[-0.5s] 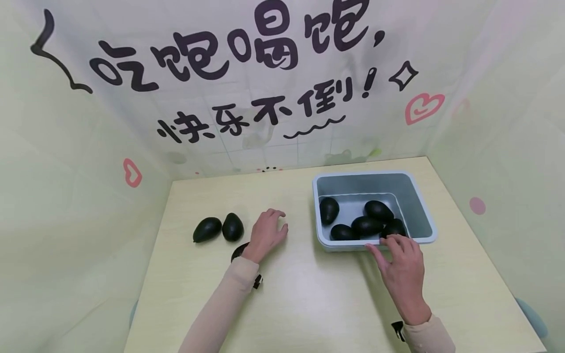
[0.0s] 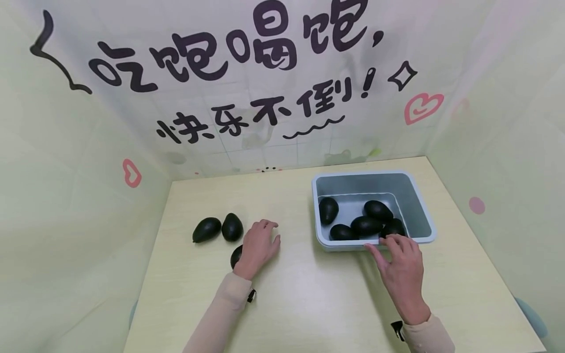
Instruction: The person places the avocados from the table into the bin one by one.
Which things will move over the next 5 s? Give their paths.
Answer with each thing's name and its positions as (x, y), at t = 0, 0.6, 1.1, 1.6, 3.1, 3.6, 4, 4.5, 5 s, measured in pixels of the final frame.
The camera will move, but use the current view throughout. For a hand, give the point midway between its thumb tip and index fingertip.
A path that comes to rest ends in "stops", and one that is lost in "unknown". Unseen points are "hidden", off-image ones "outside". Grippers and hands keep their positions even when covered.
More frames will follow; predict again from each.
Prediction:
dark avocado: (240, 256) (244, 256) (248, 256) (244, 257) (241, 257) (242, 251) (239, 245) (238, 232) (240, 220)
left hand: (270, 230) (259, 239) (250, 247) (244, 251) (240, 253) (241, 246) (238, 241) (237, 227) (240, 215)

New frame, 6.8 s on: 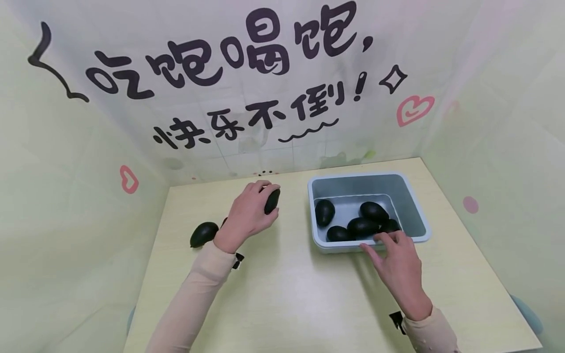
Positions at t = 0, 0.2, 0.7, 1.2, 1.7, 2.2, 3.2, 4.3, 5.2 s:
dark avocado: (269, 201) (272, 199) (276, 198) (285, 195) (299, 195) (308, 195) (323, 203) hidden (346, 221)
left hand: (270, 197) (273, 196) (276, 195) (285, 193) (299, 193) (308, 195) (322, 204) (336, 211) (341, 207)

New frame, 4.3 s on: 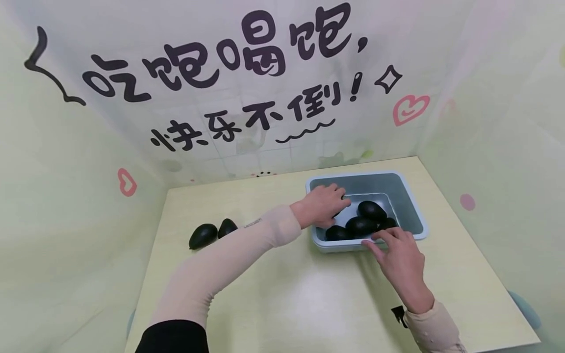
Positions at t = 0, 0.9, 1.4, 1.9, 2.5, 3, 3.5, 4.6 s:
left hand: (334, 210) (339, 207) (331, 204) (325, 205) (315, 202) (302, 197) (292, 198) (277, 210)

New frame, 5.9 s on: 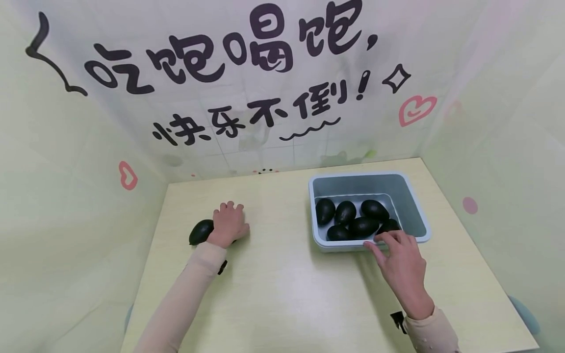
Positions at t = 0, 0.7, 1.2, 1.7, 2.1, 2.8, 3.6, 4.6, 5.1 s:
dark avocado: hidden hidden (229, 228) (233, 226) (235, 224) (240, 219) (247, 210) (266, 197) (281, 191)
left hand: (235, 216) (231, 227) (228, 227) (230, 228) (233, 227) (239, 220) (245, 211) (266, 198) (280, 193)

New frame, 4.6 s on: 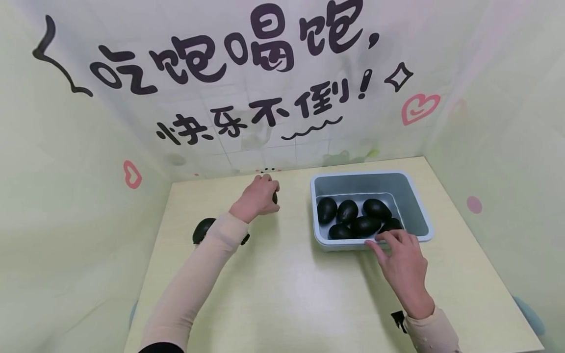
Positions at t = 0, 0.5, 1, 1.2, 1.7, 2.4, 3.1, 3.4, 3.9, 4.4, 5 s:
dark avocado: (268, 197) (283, 191) (292, 183) (301, 180) (310, 184) (323, 192) (335, 202) (335, 204) (331, 219) stops
left hand: (269, 198) (282, 193) (292, 184) (300, 182) (309, 187) (320, 195) (334, 204) (332, 201) (328, 197) (324, 201) (321, 203)

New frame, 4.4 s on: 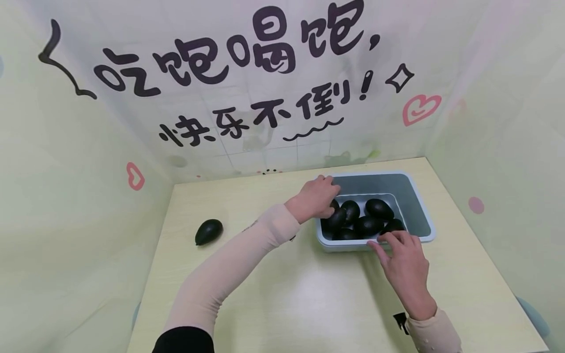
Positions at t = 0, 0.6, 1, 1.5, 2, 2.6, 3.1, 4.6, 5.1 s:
left hand: (327, 201) (323, 204) (322, 203) (320, 203) (312, 200) (296, 201) (292, 205) (270, 210) (263, 214)

